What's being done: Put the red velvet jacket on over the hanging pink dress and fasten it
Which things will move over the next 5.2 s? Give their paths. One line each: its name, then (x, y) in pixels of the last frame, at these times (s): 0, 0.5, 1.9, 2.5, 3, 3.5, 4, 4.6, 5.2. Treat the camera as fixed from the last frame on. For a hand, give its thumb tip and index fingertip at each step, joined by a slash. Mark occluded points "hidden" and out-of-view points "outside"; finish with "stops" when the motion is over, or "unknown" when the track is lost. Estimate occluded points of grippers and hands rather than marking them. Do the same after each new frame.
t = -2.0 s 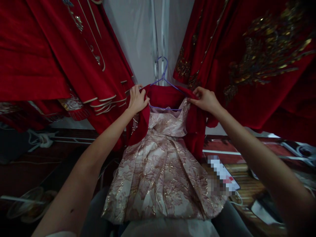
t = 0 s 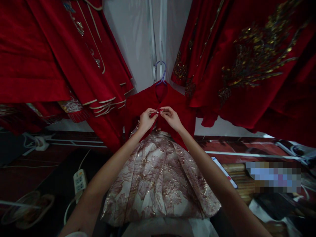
red velvet jacket: (160, 108) (160, 108) (160, 113) (159, 114) stops
left hand: (157, 115)/(157, 113) (160, 115)/(161, 114) (161, 127)/(162, 128) (144, 126)/(146, 126) (145, 123)/(143, 119) (144, 121)/(144, 118) (144, 121)/(145, 120) (143, 136)/(141, 131) (147, 136)/(146, 132)
right hand: (162, 113)/(161, 109) (163, 111)/(160, 107) (165, 121)/(169, 108) (147, 127)/(149, 123) (146, 121)/(149, 121) (146, 120)/(148, 119) (148, 119)/(148, 119) (155, 139)/(157, 136) (154, 133)/(156, 133)

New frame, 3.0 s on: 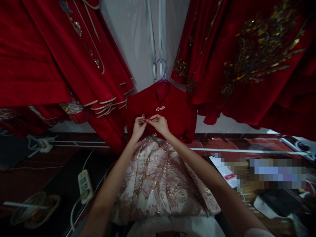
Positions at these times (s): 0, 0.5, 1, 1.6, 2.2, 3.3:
left hand: (146, 122)/(144, 118) (145, 120)/(145, 118) (146, 120)/(146, 119) (144, 135)/(142, 131) (149, 135)/(148, 131) (149, 136)/(148, 134)
right hand: (147, 120)/(150, 120) (147, 119)/(149, 118) (149, 118)/(149, 118) (157, 138)/(159, 135) (156, 132)/(158, 132) (152, 132)/(149, 132)

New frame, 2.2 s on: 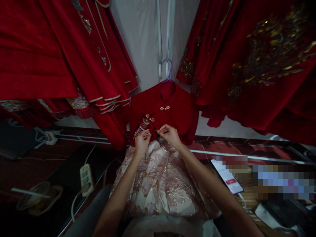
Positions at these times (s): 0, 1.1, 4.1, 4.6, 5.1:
left hand: (151, 134)/(150, 130) (151, 135)/(151, 133) (146, 139)/(146, 136) stops
right hand: (158, 132)/(160, 131) (154, 131)/(151, 131) unknown

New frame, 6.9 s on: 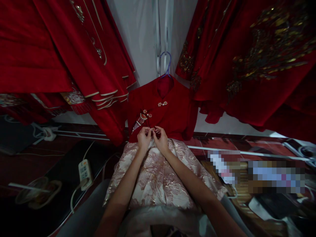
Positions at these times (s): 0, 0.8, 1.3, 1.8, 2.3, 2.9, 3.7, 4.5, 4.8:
red velvet jacket: (162, 110) (162, 110) (162, 110) (162, 109) (162, 109) (162, 110) (164, 111) (162, 110) (164, 100)
left hand: (152, 129)/(151, 130) (148, 114)/(149, 113) (149, 114)/(149, 115) (149, 114)/(148, 115) (149, 115)/(147, 114) (149, 115)/(149, 115) (165, 105)/(164, 102) (161, 103)/(157, 107) unknown
right hand: (155, 132)/(156, 127) (158, 133)/(159, 126) (158, 133)/(158, 127) (158, 133)/(158, 127) (158, 133)/(158, 128) (158, 133)/(158, 128) (158, 133)/(158, 128) (160, 104)/(160, 100) (169, 95)/(180, 93)

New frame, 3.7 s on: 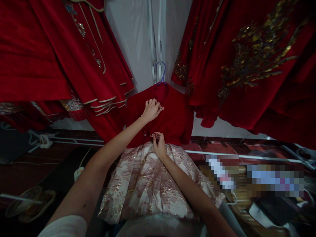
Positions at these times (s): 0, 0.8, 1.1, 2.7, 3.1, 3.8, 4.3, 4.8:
red velvet jacket: (160, 117) (158, 115) (159, 106) (132, 126) stops
pink brocade dress: (156, 174) (156, 174) (156, 174) (154, 161) (157, 161) (157, 167) stops
left hand: (161, 110)/(160, 108) (157, 109)/(153, 112) unknown
right hand: (155, 138)/(155, 133) (155, 110)/(156, 106) (164, 101)/(175, 99) (190, 93)/(193, 103) (195, 97)/(194, 99) (185, 117)/(189, 123) (207, 109)/(205, 112) (211, 107)/(206, 111)

